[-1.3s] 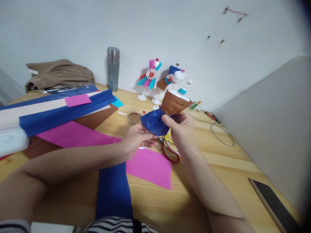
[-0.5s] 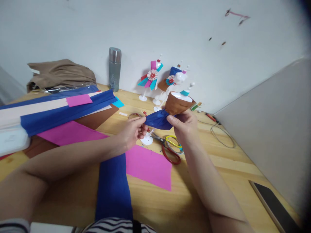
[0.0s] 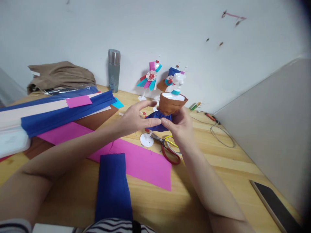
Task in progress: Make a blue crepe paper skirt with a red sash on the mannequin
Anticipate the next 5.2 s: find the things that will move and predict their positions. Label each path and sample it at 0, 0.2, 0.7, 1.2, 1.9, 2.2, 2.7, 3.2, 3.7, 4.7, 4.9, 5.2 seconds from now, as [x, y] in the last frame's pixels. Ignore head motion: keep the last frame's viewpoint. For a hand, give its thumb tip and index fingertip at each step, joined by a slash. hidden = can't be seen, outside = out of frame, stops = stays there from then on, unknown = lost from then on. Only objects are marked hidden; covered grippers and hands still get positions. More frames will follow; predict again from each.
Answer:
mannequin with brown top and blue skirt: [165, 115] [161, 116] [141, 98] [145, 102] [159, 108] [162, 114] [160, 110] stops
short dark blue crepe paper piece: [113, 187] [113, 187] [113, 187] [113, 187] [113, 187] [113, 187] [113, 187] [112, 197] [124, 182] [105, 134] [103, 129] [103, 129]
left hand: [160, 120]/[159, 107] [160, 123]/[160, 111] [144, 100]/[138, 104] [145, 104]/[144, 102] [148, 112]/[149, 98] [136, 94]/[136, 97] [127, 83]/[129, 76] [127, 89]/[130, 88] [136, 168]/[148, 162] unknown
right hand: [160, 118]/[166, 105] [154, 122]/[157, 109] [164, 111]/[157, 112] [156, 118]/[157, 112] [138, 132]/[142, 132] [141, 128]/[145, 128] [145, 133]/[147, 136] [120, 193]/[117, 194] [142, 167]/[138, 173] [190, 144]/[197, 143] [197, 137]/[198, 136] [190, 144]/[192, 140]

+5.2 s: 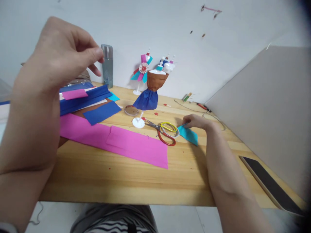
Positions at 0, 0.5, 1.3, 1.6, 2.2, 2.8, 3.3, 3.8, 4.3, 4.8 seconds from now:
turquoise crepe paper piece: [188, 135] [179, 128] [131, 171] [124, 166] [118, 152] stops
small magenta crepe paper piece: [75, 94] [75, 94] [75, 94] [74, 97] [76, 78] [142, 114] [145, 122] [142, 116] [156, 127] [139, 151]
left hand: [102, 54]/[103, 61] [111, 54]/[107, 72] unknown
right hand: [183, 128]/[185, 125] [172, 118]/[174, 118] [128, 148]/[130, 154] [129, 142]/[130, 148] [131, 135]/[128, 128] [156, 108]/[156, 111] [149, 114]/[158, 121] [150, 112]/[157, 115] [167, 115]/[169, 117] [140, 128]/[144, 132]

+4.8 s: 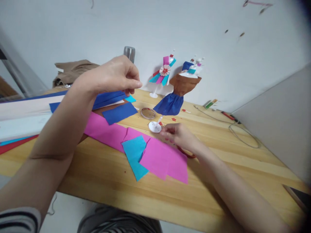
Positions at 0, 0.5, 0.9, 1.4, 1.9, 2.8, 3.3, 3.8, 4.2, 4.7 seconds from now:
mannequin with brown top and blue skirt: [177, 95] [183, 96] [191, 101] [184, 95] [181, 95] [172, 109] [174, 106] [175, 105] [174, 99] [176, 98]
left hand: [137, 87]/[135, 92] [139, 87]/[134, 93] [140, 88]/[135, 94] [136, 86]/[132, 93] [149, 94]/[146, 94] [175, 123]/[202, 63] [184, 105]/[191, 80] [190, 94]/[194, 75] [173, 78]/[178, 70] [177, 82]/[181, 78]
right hand: [158, 133]/[162, 137] [162, 122]/[163, 125] [166, 122]/[167, 124] [161, 121]/[163, 124] [160, 121]/[161, 125] [156, 124]/[149, 114] [156, 125]/[151, 115] [156, 125]/[154, 125] [156, 125]/[156, 128] [157, 126]/[156, 129]

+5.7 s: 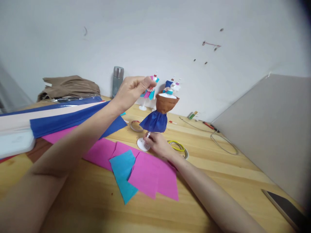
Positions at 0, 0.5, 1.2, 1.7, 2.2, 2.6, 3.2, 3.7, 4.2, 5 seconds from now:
short dark blue crepe paper piece: [114, 127] [114, 127] [114, 127] [108, 128] [104, 106] [126, 121] [141, 150] [140, 180] [155, 152] [157, 138]
turquoise crepe paper piece: [124, 175] [124, 175] [124, 175] [122, 176] [125, 166] [127, 160] [127, 160] [127, 160] [132, 157] [118, 111]
small magenta crepe paper piece: [145, 175] [145, 175] [145, 175] [136, 181] [146, 189] [149, 179] [149, 179] [149, 179] [147, 170] [137, 112]
left hand: [155, 74]/[157, 88] [147, 92]/[145, 107] [123, 135]/[118, 136] [112, 126]/[107, 122] [109, 108]/[105, 107] [127, 131]/[122, 130] [142, 158]/[139, 155] [125, 152]/[126, 149] [130, 172]/[134, 161] [127, 117]/[126, 119]
right hand: [146, 138]/[147, 143] [148, 134]/[149, 138] [149, 139]/[148, 140] [132, 179]/[126, 169] [129, 178]/[130, 176] [152, 144]/[140, 129] [168, 155]/[152, 157] [153, 175]/[149, 169] [168, 159]/[173, 164] [162, 150]/[169, 157]

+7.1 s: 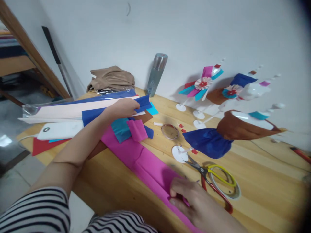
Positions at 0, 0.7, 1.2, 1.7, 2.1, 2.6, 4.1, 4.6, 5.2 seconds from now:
long folded dark blue crepe paper: [114, 110] [117, 98] [117, 104] [117, 114] [113, 108] [112, 97] [113, 118] stops
long folded pale pink crepe paper: [78, 111] [78, 111] [78, 111] [78, 111] [72, 111] [73, 110] [92, 90] [103, 111] [101, 108]
left hand: [134, 113]/[135, 113] [121, 93]/[121, 91] [127, 103]/[129, 101] [134, 118]/[131, 107] [127, 103]/[128, 102] [127, 91]/[128, 91] [124, 77]/[124, 82] [133, 116]/[135, 106] [126, 110]/[128, 113]
right hand: [171, 197]/[178, 206] [168, 199]/[174, 206] [169, 197]/[173, 206] [169, 198]/[173, 205] [169, 198]/[174, 206] [168, 196]/[173, 205] stops

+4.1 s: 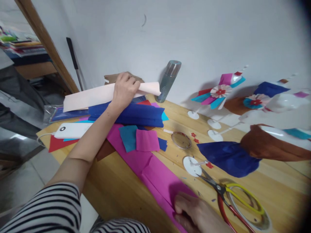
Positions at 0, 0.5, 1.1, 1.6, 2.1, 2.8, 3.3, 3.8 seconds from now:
short dark blue crepe paper piece: [162, 144] [162, 144] [162, 144] [162, 144] [162, 144] [163, 123] [188, 150] [181, 169]
small magenta crepe paper piece: [147, 140] [147, 140] [147, 140] [147, 140] [147, 140] [145, 123] [157, 140] [165, 156]
long folded pale pink crepe paper: [108, 95] [116, 115] [114, 112] [117, 100] [116, 112] [101, 120] stops
left hand: [138, 83]/[137, 87] [143, 120]/[146, 110] [136, 115]/[138, 117] [134, 96]/[135, 94] [146, 119]/[142, 118] [142, 115]/[140, 114] [154, 124]/[149, 124] [157, 129]/[150, 128]
right hand: [176, 211]/[183, 222] [177, 215]/[184, 224] [178, 212]/[185, 223] [179, 214]/[185, 224] [180, 213]/[184, 223] [180, 212]/[183, 223] [189, 197]/[178, 167] [195, 164]/[195, 165]

